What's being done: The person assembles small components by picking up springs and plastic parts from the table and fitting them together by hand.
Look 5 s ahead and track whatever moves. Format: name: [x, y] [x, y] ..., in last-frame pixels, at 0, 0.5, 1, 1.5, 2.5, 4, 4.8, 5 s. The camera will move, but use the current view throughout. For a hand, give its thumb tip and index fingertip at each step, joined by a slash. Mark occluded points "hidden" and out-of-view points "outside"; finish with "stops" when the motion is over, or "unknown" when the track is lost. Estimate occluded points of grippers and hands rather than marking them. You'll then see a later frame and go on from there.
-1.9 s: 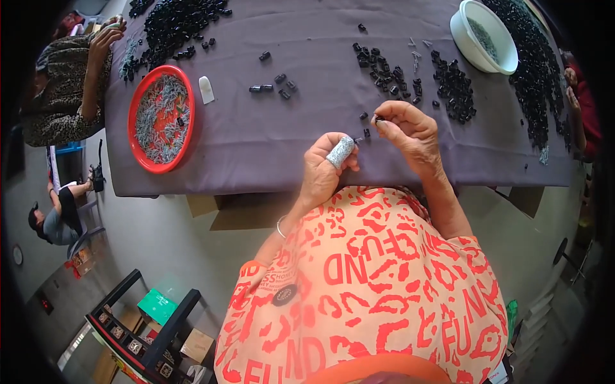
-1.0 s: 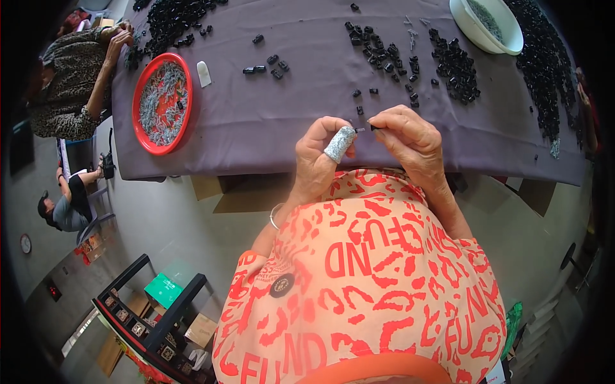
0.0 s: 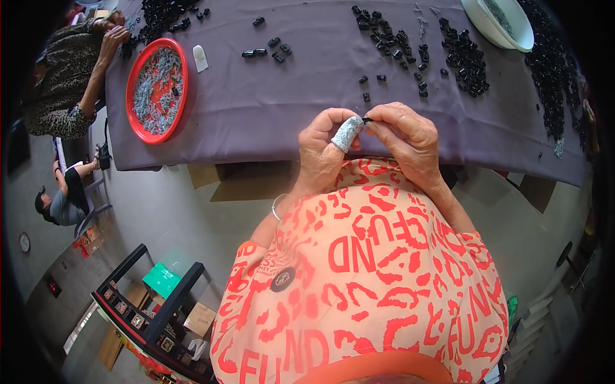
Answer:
left hand: [357, 125]/[358, 119] [358, 128]/[358, 117] [346, 126]/[348, 115] [354, 119]/[353, 114] [345, 119]/[342, 124] [339, 97]/[341, 84] [363, 64]/[361, 56] [349, 61]/[351, 53]
right hand: [374, 126]/[372, 116] [377, 121]/[373, 112] [368, 119]/[361, 107] [366, 120]/[358, 105] [325, 146]/[318, 102] [397, 69]/[395, 58] [409, 71]/[412, 64] [403, 71]/[405, 64]

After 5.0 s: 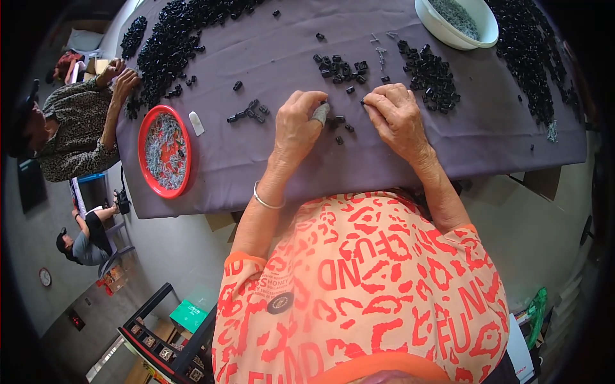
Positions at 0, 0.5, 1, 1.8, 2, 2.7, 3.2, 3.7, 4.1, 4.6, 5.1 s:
small black plastic plug: [326, 102] [312, 114] [314, 124] [335, 140] [335, 141] [339, 144] [339, 148] [333, 144] [331, 144] [332, 145] [339, 149]
small metal spring: hidden [332, 100] [329, 114] [336, 137] [338, 143] [344, 145] [343, 148] [338, 143] [336, 143] [337, 143] [344, 147]
black plastic cap: hidden hidden hidden hidden hidden hidden hidden [344, 116] [356, 118] [365, 128] [355, 143]
left hand: [322, 108]/[322, 99] [305, 118]/[305, 109] [304, 130]/[309, 120] [327, 148]/[330, 136] [326, 146]/[331, 137] [331, 149]/[335, 140] [331, 149]/[335, 144] [323, 147]/[329, 142] [322, 147]/[328, 142] [323, 148]/[328, 143] [332, 153]/[333, 147]
right hand: [371, 106]/[370, 100] [349, 100]/[342, 93] [337, 113]/[334, 111] [345, 142]/[343, 139] [345, 147]/[341, 139] [351, 144]/[350, 141] [350, 151]/[348, 145] [349, 119]/[344, 110] [359, 122]/[354, 111] [369, 125]/[363, 118] [359, 147]/[356, 136]

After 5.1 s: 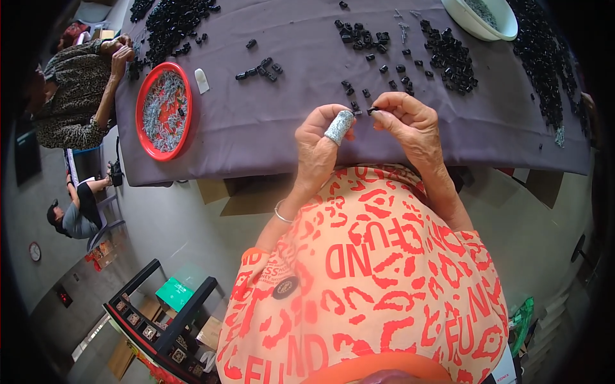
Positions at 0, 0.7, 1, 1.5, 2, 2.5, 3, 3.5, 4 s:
small black plastic plug: [355, 114] [360, 119] [359, 116] [355, 122] [345, 125] hidden hidden hidden hidden
black plastic cap: [372, 110] [366, 118] [364, 115] [358, 122] [349, 128] hidden hidden hidden hidden
left hand: [347, 117]/[348, 112] [353, 126]/[354, 117] [353, 122]/[355, 114] [349, 132]/[349, 120] [331, 138]/[339, 122] [344, 127]/[350, 124] [337, 132]/[347, 127] [330, 154]/[323, 134] [335, 148]/[329, 133]
right hand: [376, 115]/[373, 104] [371, 123]/[368, 113] [368, 120]/[365, 110] [367, 126]/[364, 116] [359, 129]/[353, 122] [361, 127]/[350, 109] [353, 138]/[340, 116] [308, 160]/[291, 125] [308, 157]/[296, 120]

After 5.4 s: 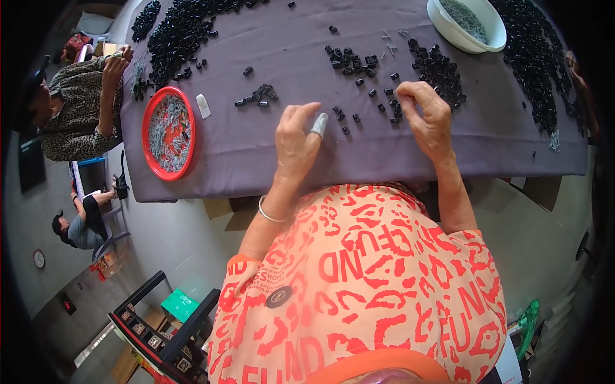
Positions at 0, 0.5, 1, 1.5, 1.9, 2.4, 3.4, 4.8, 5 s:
small black plastic plug: hidden hidden hidden [354, 118] [351, 121] [348, 128] [341, 134] [338, 122] [337, 122]
small metal spring: hidden hidden hidden [358, 117] [356, 120] [351, 128] [343, 134] [342, 121] [341, 121]
black plastic cap: hidden hidden hidden hidden hidden hidden hidden [359, 109] [351, 119]
left hand: [320, 120]/[316, 107] [332, 115]/[334, 100] [338, 112]/[348, 103] [340, 117]/[346, 109] [336, 124]/[343, 115] [340, 128]/[342, 123] [334, 136]/[337, 130] [328, 127]/[330, 120] [327, 126]/[329, 121]
right hand: [402, 97]/[402, 91] [385, 119]/[383, 113] [382, 123]/[377, 116] [369, 118]/[368, 113] [367, 122]/[366, 117] [361, 128]/[359, 123] [348, 136]/[348, 131] [363, 113]/[357, 101] [358, 126]/[349, 114]

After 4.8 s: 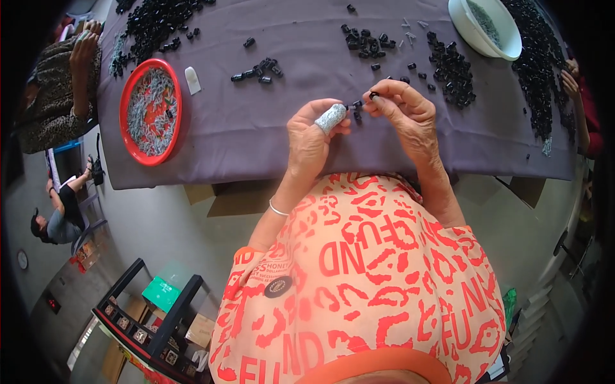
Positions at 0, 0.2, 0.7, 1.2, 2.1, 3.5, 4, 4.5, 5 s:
small black plastic plug: [347, 107] [346, 106] [347, 115] [350, 118] [347, 113] [333, 105] hidden hidden hidden
black plastic cap: [373, 95] [363, 104] [358, 114] [356, 116] [351, 111] [336, 104] hidden hidden hidden
left hand: [336, 110]/[338, 103] [335, 110]/[337, 104] [338, 115]/[340, 111] [341, 120]/[342, 113] [336, 118]/[337, 109] [323, 113]/[324, 102] [327, 108]/[329, 104] [324, 110]/[328, 105] [322, 112]/[319, 114]
right hand: [377, 100]/[372, 87] [369, 112]/[362, 99] [364, 120]/[363, 108] [363, 122]/[359, 112] [357, 119]/[354, 109] [343, 108]/[339, 101] [343, 111]/[339, 105] [330, 119]/[320, 89] [293, 139]/[284, 94]

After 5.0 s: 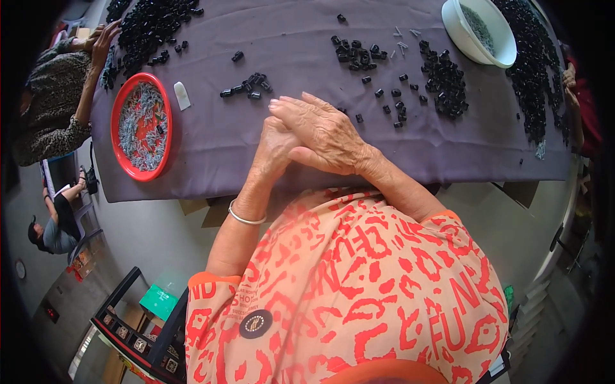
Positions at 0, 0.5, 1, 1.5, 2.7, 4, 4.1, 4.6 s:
small black plastic plug: hidden hidden hidden [337, 107] [342, 105] [356, 121] [356, 121] [351, 126]
small metal spring: hidden hidden hidden hidden [400, 79] [360, 123] [360, 123] [355, 126]
left hand: [313, 125]/[310, 127] [312, 119]/[313, 119] [309, 124]/[302, 108] [313, 126]/[317, 118] [326, 106]/[337, 93] [344, 123]/[347, 116] [346, 123]/[347, 115] [340, 126]/[342, 120]
right hand: [285, 155]/[275, 110] [287, 150]/[276, 106] [282, 140]/[266, 108] [405, 85]/[406, 77] [403, 79]/[400, 79] [366, 125]/[365, 118] [365, 125]/[365, 119] [360, 131]/[358, 121]

